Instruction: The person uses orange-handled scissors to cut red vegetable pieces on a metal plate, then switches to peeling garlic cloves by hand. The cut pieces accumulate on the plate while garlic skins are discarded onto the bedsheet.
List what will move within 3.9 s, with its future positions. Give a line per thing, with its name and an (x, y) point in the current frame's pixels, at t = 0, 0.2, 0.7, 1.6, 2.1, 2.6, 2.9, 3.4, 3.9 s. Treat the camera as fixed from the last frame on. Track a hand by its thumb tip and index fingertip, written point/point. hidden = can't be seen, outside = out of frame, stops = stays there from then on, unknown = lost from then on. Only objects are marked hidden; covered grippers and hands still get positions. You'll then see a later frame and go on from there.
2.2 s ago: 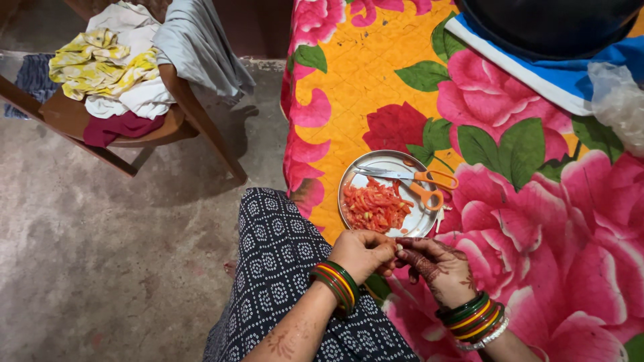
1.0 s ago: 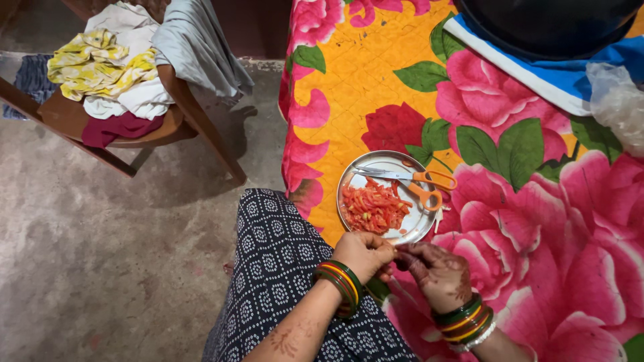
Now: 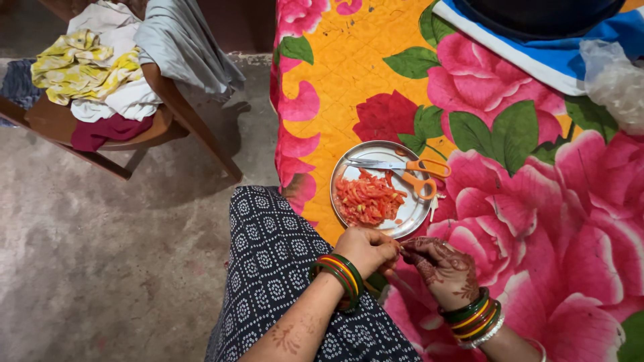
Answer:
left hand: (395, 247)/(399, 252) (395, 247)/(395, 252) (396, 245)/(396, 252) (383, 239)/(382, 239) (392, 244)/(394, 247) (393, 245)/(392, 249) (393, 247)/(394, 251) (389, 236)/(394, 237) (393, 241)/(394, 239)
right hand: (412, 256)/(406, 246) (411, 257)/(406, 248) (412, 255)/(406, 248) (421, 247)/(414, 235) (414, 251)/(409, 243) (410, 252)/(403, 245) (411, 251)/(403, 245) (415, 246)/(403, 238) (414, 242)/(408, 236)

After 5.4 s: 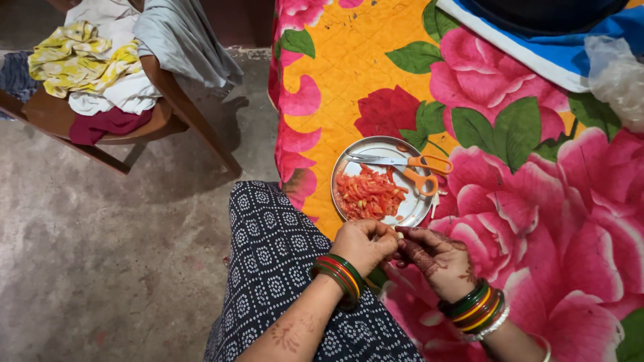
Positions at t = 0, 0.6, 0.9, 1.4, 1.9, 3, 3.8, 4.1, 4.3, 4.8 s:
small garlic clove: (399, 235) (403, 239) (404, 237) (404, 240) (400, 245) (403, 242) (425, 245) (434, 246) stops
left hand: (397, 239)/(398, 242) (401, 243)/(398, 250) (392, 233)/(392, 236) (383, 235)/(388, 241) (395, 243)/(396, 247) (397, 240)/(396, 246) (406, 248)/(408, 243) (406, 257)/(405, 258) (410, 254)/(408, 255) (404, 259)/(398, 220)
right hand: (409, 248)/(401, 233) (413, 244)/(402, 239) (420, 238)/(407, 233) (412, 246)/(406, 222) (411, 252)/(404, 242) (412, 250)/(403, 234) (430, 255)/(433, 247) (441, 221)/(440, 213) (440, 199)/(442, 190) (432, 248)/(427, 235)

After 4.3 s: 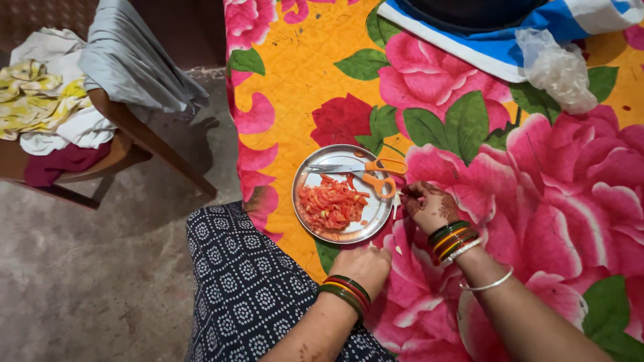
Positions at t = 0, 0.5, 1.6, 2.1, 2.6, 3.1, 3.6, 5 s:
partial garlic bulb with stem: (396, 200) (396, 200) (396, 200) (396, 200) (396, 200) (396, 200) (396, 216) (354, 250)
left hand: (377, 261)/(376, 261) (372, 266)/(366, 226) (358, 243)/(362, 223) (338, 213)/(367, 222) (343, 216)/(369, 214) (331, 229)/(333, 217) (341, 238)/(337, 204) (348, 249)/(333, 243)
right hand: (405, 200)/(406, 191) (399, 252)/(393, 239) (406, 262)/(398, 244) (390, 246)/(386, 237) (370, 272)/(368, 257) (396, 258)/(396, 242) (400, 217)/(399, 206) (377, 252)/(370, 234)

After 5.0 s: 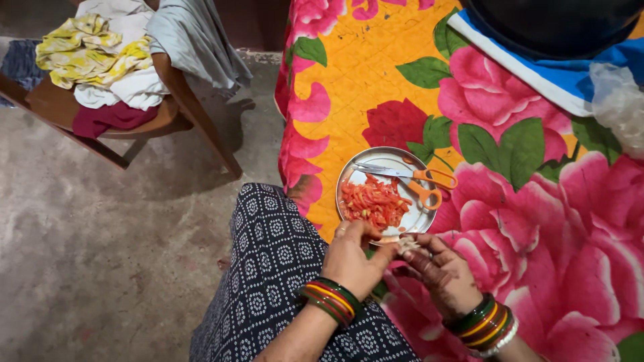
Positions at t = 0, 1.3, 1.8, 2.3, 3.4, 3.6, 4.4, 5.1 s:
partial garlic bulb with stem: (406, 244) (411, 308) (409, 296) (408, 285) (431, 268) (423, 266) (425, 251) hidden
plump garlic clove: hidden hidden hidden hidden hidden hidden (379, 233) (413, 263)
left hand: (391, 246)/(374, 238) (413, 301)/(406, 297) (406, 286)/(391, 286) (406, 271)/(392, 282) (410, 274)/(395, 270) (430, 267)/(414, 262) (371, 226)/(377, 225) (412, 266)/(406, 260)
right hand: (414, 255)/(408, 237) (420, 313)/(399, 290) (407, 302)/(397, 294) (402, 299)/(403, 263) (434, 276)/(420, 255) (426, 282)/(423, 260) (441, 255)/(434, 246) (413, 278)/(416, 261)

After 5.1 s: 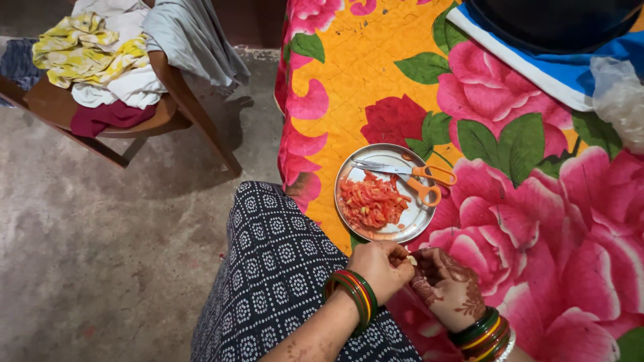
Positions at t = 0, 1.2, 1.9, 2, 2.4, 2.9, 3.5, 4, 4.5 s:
plump garlic clove: (412, 260) hidden hidden hidden hidden (407, 253) (390, 260) (394, 251) (407, 243)
round metal plate: (386, 193) (379, 181) stops
left hand: (411, 264)/(405, 257) (381, 238)/(386, 230) (353, 233)/(361, 223) (352, 235)/(361, 225) (360, 234)/(366, 222) (393, 248)/(394, 254) (386, 260)/(383, 259) (387, 251)/(387, 259) (394, 276)/(388, 269)
right hand: (412, 275)/(415, 258) (418, 263)/(412, 261) (413, 254)/(417, 246) (416, 253)/(417, 247) (417, 252)/(411, 248) (416, 258)/(410, 237) (403, 269)/(398, 257) (404, 259)/(398, 247) (418, 248)/(406, 242)

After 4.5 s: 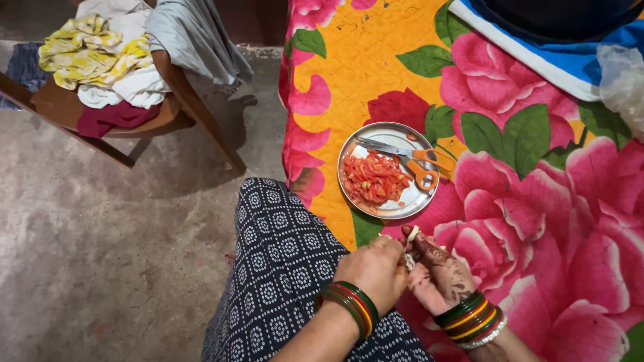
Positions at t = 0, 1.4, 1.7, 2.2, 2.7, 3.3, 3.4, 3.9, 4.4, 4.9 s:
plump garlic clove: (413, 233) (404, 243) (414, 235) (406, 234) (398, 239) (397, 244) (397, 246) (396, 246) (403, 249) (423, 244)
left hand: (400, 265)/(394, 258) (397, 245)/(393, 249) (396, 249)/(394, 252) (415, 285)/(420, 276) (395, 247)/(390, 243) (396, 248)/(390, 247) (396, 250)/(388, 250) (394, 248)/(388, 250) (390, 242)/(383, 248) (380, 238)/(375, 240)
right hand: (423, 238)/(412, 232) (415, 250)/(405, 240) (426, 234)/(418, 240) (413, 232)/(410, 237) (411, 248)/(403, 236) (407, 256)/(402, 241) (406, 257)/(400, 240) (405, 254)/(398, 246) (414, 250)/(402, 245) (429, 246)/(431, 234)

